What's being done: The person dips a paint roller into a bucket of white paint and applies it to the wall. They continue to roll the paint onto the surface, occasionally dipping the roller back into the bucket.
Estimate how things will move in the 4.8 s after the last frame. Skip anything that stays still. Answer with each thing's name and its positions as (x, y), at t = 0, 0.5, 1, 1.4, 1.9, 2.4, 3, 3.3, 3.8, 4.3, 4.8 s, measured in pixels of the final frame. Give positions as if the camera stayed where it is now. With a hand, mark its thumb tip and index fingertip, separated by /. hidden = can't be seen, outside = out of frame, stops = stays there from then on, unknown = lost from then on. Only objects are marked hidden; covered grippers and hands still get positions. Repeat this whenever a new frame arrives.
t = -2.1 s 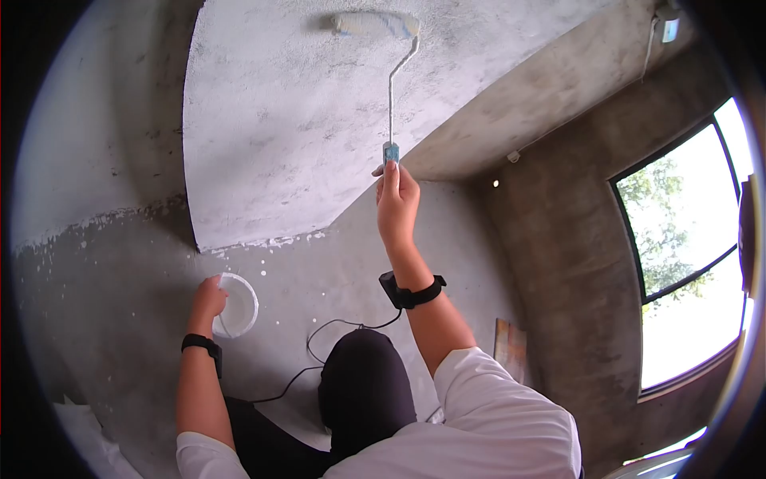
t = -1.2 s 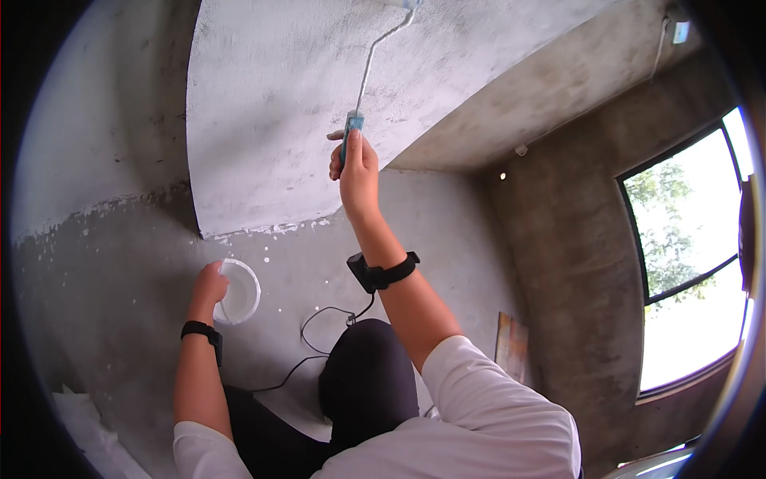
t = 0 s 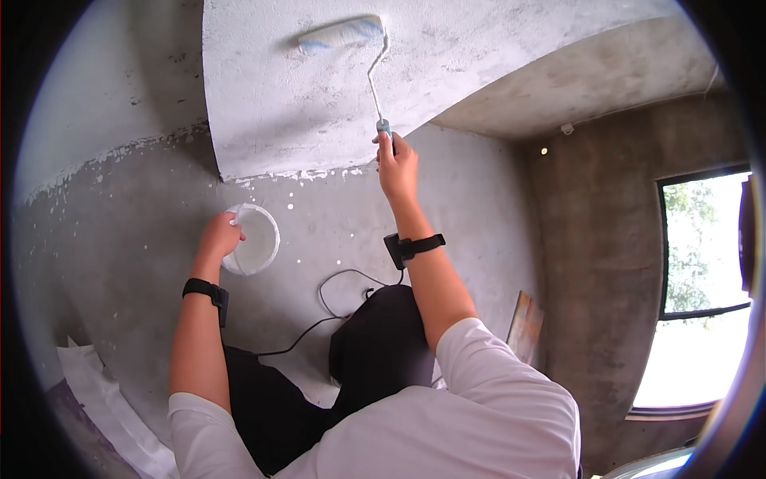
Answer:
paint roller with blue handle: (370, 73) (381, 109) (361, 66) (360, 117) (349, 71) (359, 114) (369, 130) (361, 122) (368, 140) (341, 115) (378, 143)
right hand: (382, 134)/(378, 148) (389, 154)/(389, 168) (365, 135)/(358, 158) (365, 162)/(359, 169) (358, 137)/(352, 150) (371, 159)/(372, 166) (379, 170)/(383, 177) (374, 165)/(378, 171) (379, 178)/(383, 185) (360, 158)/(366, 167) (398, 179)/(406, 183)

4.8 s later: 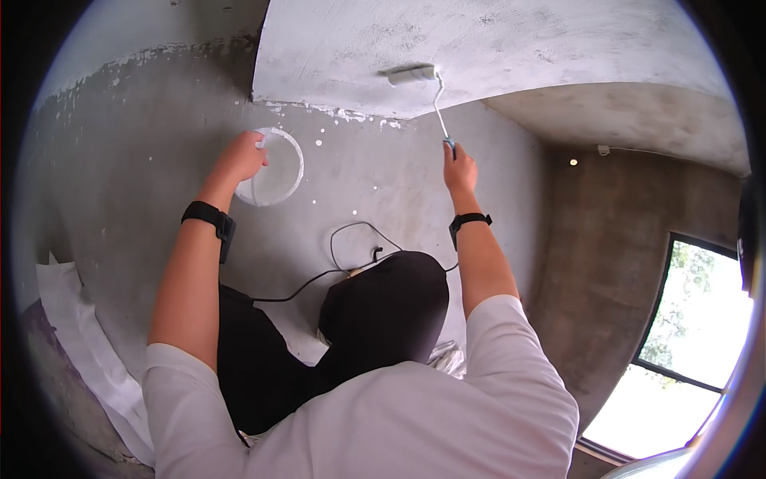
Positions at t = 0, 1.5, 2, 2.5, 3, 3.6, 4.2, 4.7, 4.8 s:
paint roller with blue handle: (436, 102) (593, 115) (558, 101) (491, 112) (440, 129) (410, 137) (405, 136) (453, 129) (468, 126)
right hand: (447, 144)/(452, 151) (555, 147)/(529, 151) (524, 129)/(500, 133) (468, 143)/(443, 151) (430, 163)/(415, 179) (411, 168)/(401, 186) (413, 160)/(406, 179) (459, 168)/(451, 188) (471, 169)/(461, 190)

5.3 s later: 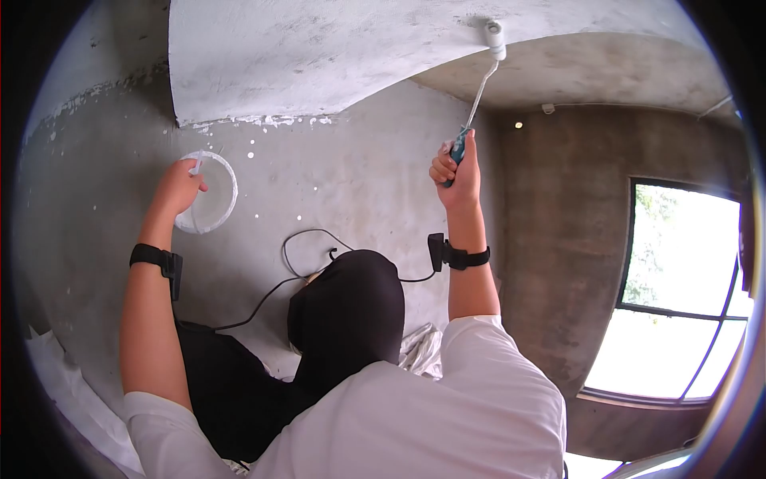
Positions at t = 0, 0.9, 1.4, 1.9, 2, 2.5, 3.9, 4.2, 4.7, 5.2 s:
paint roller with blue handle: (485, 79) (503, 27) (448, 45) (383, 83) (372, 91) (336, 115) (321, 124) (359, 110) (507, 58) outside
right hand: (470, 132)/(447, 152) (467, 80)/(432, 99) (418, 99)/(393, 121) (370, 133)/(354, 157) (363, 139)/(348, 163) (338, 158)/(333, 184) (338, 152)/(341, 173) (379, 151)/(379, 174) (494, 124)/(475, 149) (531, 61)/(490, 82)

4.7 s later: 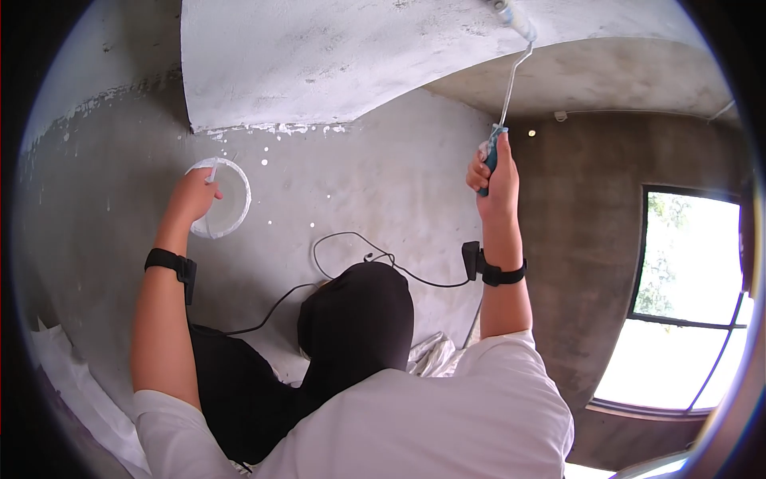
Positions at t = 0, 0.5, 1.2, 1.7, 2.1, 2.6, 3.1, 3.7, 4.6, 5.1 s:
paint roller with blue handle: (515, 67) outside (294, 137) (244, 191) (236, 188) (236, 189) (236, 193) (238, 183) stops
left hand: (211, 184)/(212, 172) (210, 185)/(210, 174) (183, 193)/(189, 175) (183, 200)/(190, 179) (188, 199)/(191, 182) stops
right hand: (503, 135)/(484, 159) (537, 70)/(496, 93) (350, 160)/(372, 174) (276, 183)/(304, 188) (268, 183)/(295, 184) (265, 181)/(288, 178) (265, 182)/(290, 180) (279, 177)/(300, 182) (273, 177)/(296, 183) (271, 180)/(296, 183)

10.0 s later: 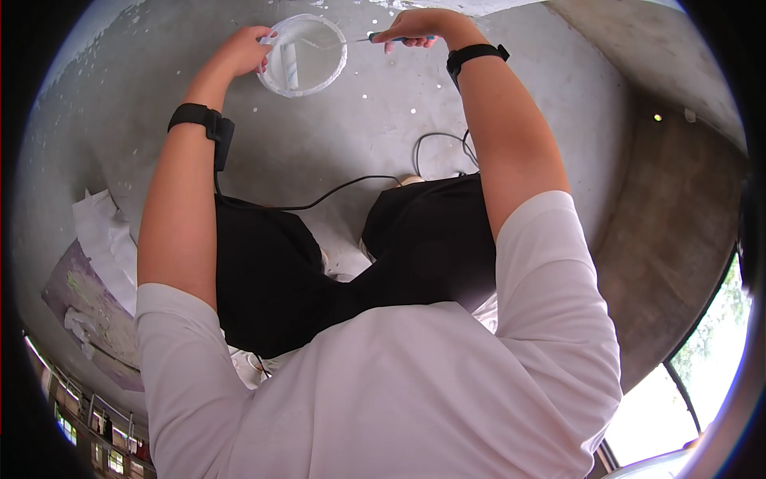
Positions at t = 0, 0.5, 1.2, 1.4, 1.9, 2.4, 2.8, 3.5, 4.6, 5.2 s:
paint roller with blue handle: (327, 47) (330, 34) (343, 45) (343, 45) (343, 43) (344, 44) (344, 44) (346, 40) (389, 36) outside
right hand: (375, 42)/(393, 46) (382, 38)/(398, 53) (396, 55)/(409, 68) (401, 56)/(409, 61) (400, 51)/(410, 61) (400, 50)/(411, 59) (399, 46)/(416, 49) (402, 45)/(417, 49) (460, 47)/(474, 48) (508, 19)/(515, 21)

